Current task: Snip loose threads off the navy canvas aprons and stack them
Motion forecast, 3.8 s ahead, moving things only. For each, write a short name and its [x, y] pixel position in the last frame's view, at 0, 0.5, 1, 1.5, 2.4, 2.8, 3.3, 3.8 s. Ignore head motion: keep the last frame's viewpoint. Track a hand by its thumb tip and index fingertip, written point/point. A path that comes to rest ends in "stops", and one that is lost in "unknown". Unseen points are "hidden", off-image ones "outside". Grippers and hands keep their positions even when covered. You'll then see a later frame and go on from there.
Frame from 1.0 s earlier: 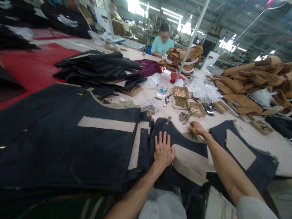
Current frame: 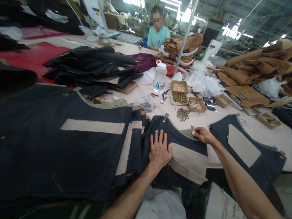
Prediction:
navy canvas apron with beige trim: [176, 152] [176, 152] [176, 152] [176, 152] [176, 152] [176, 166] [173, 194] [136, 210]
left hand: [171, 145]/[167, 133] [164, 151]/[163, 136] [164, 150]/[163, 136] [170, 145]/[166, 133] [170, 145]/[166, 134] [168, 151]/[167, 142] [196, 217]/[184, 176] outside/[109, 214]
right hand: [193, 134]/[194, 135] [190, 138]/[192, 139] [189, 138]/[191, 140] [193, 133]/[195, 133] unknown

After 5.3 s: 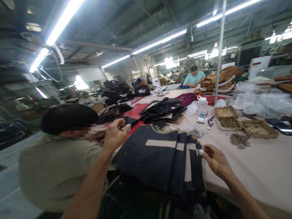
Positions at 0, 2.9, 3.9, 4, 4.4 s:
navy canvas apron with beige trim: hidden [257, 180] [245, 180] [243, 174] [243, 174]
left hand: [134, 125]/[130, 124] [227, 161]/[223, 155] [232, 162]/[226, 151] [229, 161]/[222, 149] [226, 163]/[220, 149]
right hand: [202, 152]/[203, 148] [227, 144]/[224, 140] [267, 158]/[266, 152] [265, 147]/[263, 143] [252, 138]/[248, 138]

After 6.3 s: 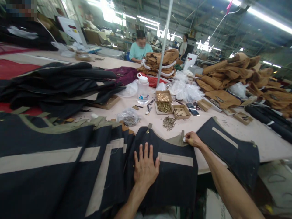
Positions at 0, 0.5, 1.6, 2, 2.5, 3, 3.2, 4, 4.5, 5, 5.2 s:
navy canvas apron with beige trim: [165, 165] [165, 165] [165, 165] [165, 165] [165, 165] [165, 165] [165, 165] [165, 165] [170, 202] outside [185, 199]
left hand: [158, 158]/[153, 145] [159, 159]/[154, 146] [158, 163]/[151, 150] [159, 163]/[152, 149] [159, 161]/[153, 148] [160, 160]/[154, 147] [159, 160]/[154, 147] [158, 162]/[153, 149] outside/[197, 193] outside [147, 173]/[154, 150]
right hand: [186, 141]/[187, 142] [186, 141]/[188, 140] [173, 133]/[172, 134] [179, 133]/[179, 134] [187, 143]/[187, 144] [186, 141]/[188, 140] [183, 143]/[187, 140] [192, 154]/[195, 154] [201, 195]/[192, 183] [215, 172]/[205, 166] [210, 172]/[204, 164]

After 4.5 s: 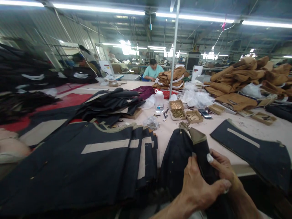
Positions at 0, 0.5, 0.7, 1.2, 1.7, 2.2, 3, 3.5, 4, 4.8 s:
navy canvas apron with beige trim: [189, 164] [211, 177] [200, 169] [186, 161] stops
left hand: [224, 183]/[208, 160] [198, 174]/[209, 160] [172, 145]/[175, 133] [176, 151]/[172, 143] stops
right hand: [210, 158]/[204, 155] [226, 155]/[219, 153] [223, 156]/[218, 153] [200, 147]/[200, 138] [193, 127]/[191, 126] [192, 127]/[192, 128] [201, 138]/[202, 139] [200, 137]/[203, 137] [200, 139]/[204, 135] [189, 132]/[188, 132]

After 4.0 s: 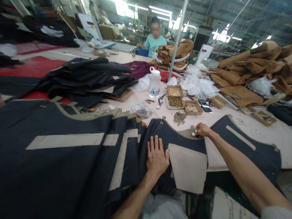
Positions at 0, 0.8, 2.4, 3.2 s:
navy canvas apron with beige trim: [176, 157] [176, 157] [176, 157] [180, 201]
right hand: [193, 135]/[198, 131] [183, 126]/[181, 126] [190, 131]/[193, 130] [214, 185]/[207, 173]

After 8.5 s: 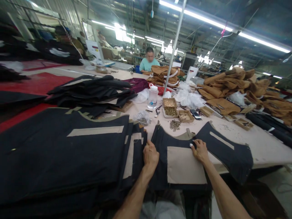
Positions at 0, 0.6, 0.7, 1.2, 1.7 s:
left hand: [153, 150]/[151, 139] [167, 152]/[162, 142] stops
right hand: [192, 146]/[193, 141] [187, 134]/[185, 131] [183, 131]/[182, 130] [179, 130]/[179, 131] [183, 129]/[181, 129]

